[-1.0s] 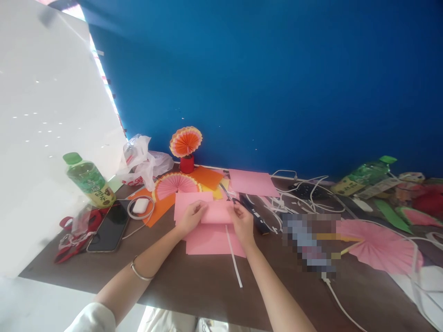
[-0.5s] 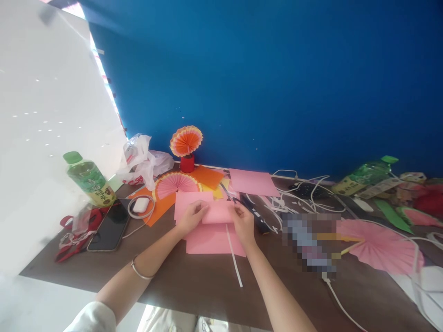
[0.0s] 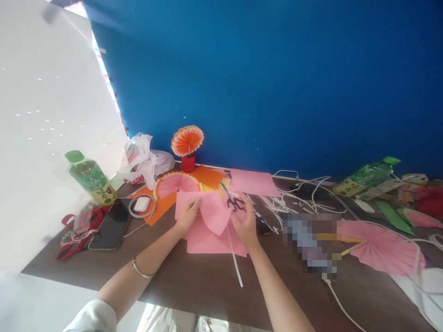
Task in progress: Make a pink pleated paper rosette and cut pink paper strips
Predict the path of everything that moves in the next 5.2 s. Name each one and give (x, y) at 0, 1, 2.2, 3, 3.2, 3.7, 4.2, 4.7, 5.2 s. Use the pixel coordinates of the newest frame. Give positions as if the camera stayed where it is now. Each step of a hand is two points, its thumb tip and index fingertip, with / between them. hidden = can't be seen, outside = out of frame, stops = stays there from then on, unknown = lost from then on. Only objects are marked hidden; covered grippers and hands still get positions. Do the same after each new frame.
small folded pink paper sheet: (215, 213) (213, 204) (215, 205) (216, 208) (216, 209) (216, 212) (220, 214) (220, 214) (219, 206)
left hand: (201, 198)/(203, 207) (200, 204)/(203, 201) (204, 207)/(202, 209) (203, 201)/(195, 206) (203, 202)/(198, 205) (204, 207)/(206, 206) (207, 211)/(208, 214) (207, 213)/(207, 215) (207, 208)/(207, 209)
right hand: (233, 211)/(236, 194) (231, 210)/(228, 206) (233, 207)/(232, 204) (233, 206)/(236, 204) (232, 205)/(236, 204) (232, 206)/(234, 204) (235, 206)/(237, 203) (234, 206)/(237, 204) (227, 207)/(228, 204)

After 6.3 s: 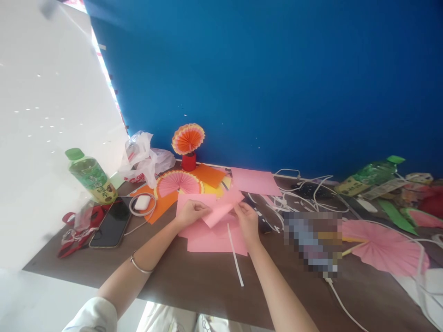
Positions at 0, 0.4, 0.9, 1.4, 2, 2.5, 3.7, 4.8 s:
small folded pink paper sheet: (222, 208) (223, 209) (223, 210) (220, 206) (223, 203) (220, 197) (220, 198) (216, 205)
left hand: (211, 211)/(210, 212) (211, 211)/(209, 213) (211, 212)/(210, 215) (209, 208)/(207, 211) (211, 209)/(210, 213) (211, 207)/(208, 211) (209, 206)/(209, 208) (204, 203)/(204, 198)
right hand: (235, 203)/(233, 203) (239, 202)/(237, 203) (244, 202)/(241, 203) (228, 206)/(226, 212) (226, 206)/(226, 210) (224, 207)/(223, 211) (228, 206)/(227, 200) (234, 207)/(234, 203)

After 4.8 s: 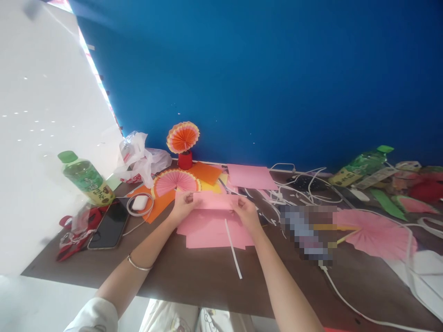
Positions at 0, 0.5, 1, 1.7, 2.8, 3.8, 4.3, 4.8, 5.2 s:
left hand: (201, 200)/(201, 195) (199, 200)/(197, 198) (196, 195)/(199, 194) (198, 196)/(191, 194) (195, 192)/(196, 197) (199, 195)/(198, 198) (199, 196)/(198, 200) (202, 198)/(200, 198) (210, 205)/(209, 209)
right hand: (231, 203)/(230, 199) (230, 204)/(228, 200) (230, 203)/(230, 204) (223, 208)/(218, 209) (218, 211)/(211, 211) (214, 210)/(212, 212) stops

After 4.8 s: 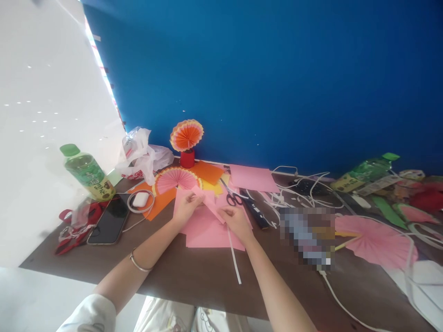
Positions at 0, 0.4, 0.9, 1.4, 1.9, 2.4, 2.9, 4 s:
small folded pink paper sheet: (210, 204) (212, 204) (213, 205) (218, 216) (218, 220) (216, 215) (216, 213) (216, 207)
left hand: (203, 197)/(202, 197) (211, 205)/(210, 209) (213, 206)/(204, 216) (219, 218)/(204, 222) (220, 222)/(203, 223) (216, 215)/(205, 222) (216, 216)/(204, 223) (213, 209)/(209, 219)
right hand: (218, 208)/(216, 214) (216, 207)/(214, 214) (219, 207)/(219, 206) (221, 204)/(221, 210) (229, 201)/(233, 215) (234, 199)/(232, 202) (227, 202)/(229, 205) (219, 204)/(222, 208)

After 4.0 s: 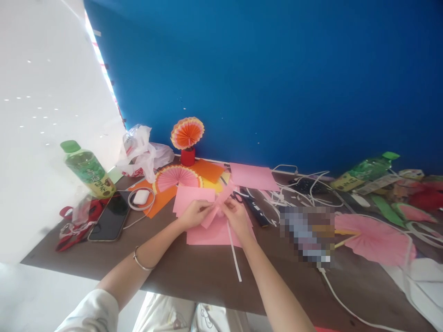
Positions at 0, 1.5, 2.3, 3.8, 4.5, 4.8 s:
left hand: (214, 207)/(210, 217) (214, 205)/(211, 214) (200, 190)/(205, 194) (215, 208)/(217, 201) (203, 197)/(204, 197) (206, 201)/(209, 201)
right hand: (220, 202)/(223, 205) (217, 205)/(222, 216) (214, 209)/(214, 218) (221, 202)/(222, 199) (224, 204)/(222, 202) (221, 207)/(217, 203)

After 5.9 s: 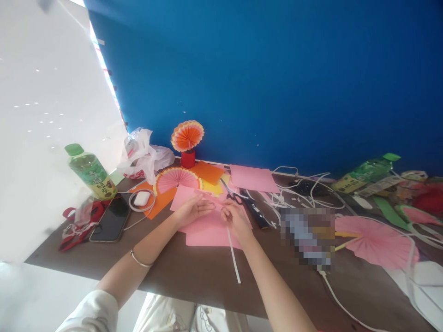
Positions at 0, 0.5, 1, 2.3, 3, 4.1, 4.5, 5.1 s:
small folded pink paper sheet: (217, 203) (210, 203) (209, 204) stops
left hand: (203, 195)/(209, 194) (205, 197)/(203, 194) (205, 197)/(202, 193) (197, 189)/(203, 194) (194, 187)/(199, 190) (206, 198)/(206, 197) (207, 198)/(205, 196) (210, 203)/(208, 200)
right hand: (224, 205)/(224, 205) (216, 209)/(211, 206) (213, 208)/(212, 208) (211, 211)/(216, 214) (213, 210)/(217, 214) (214, 209)/(215, 217) (216, 209)/(215, 216) (214, 211)/(217, 221)

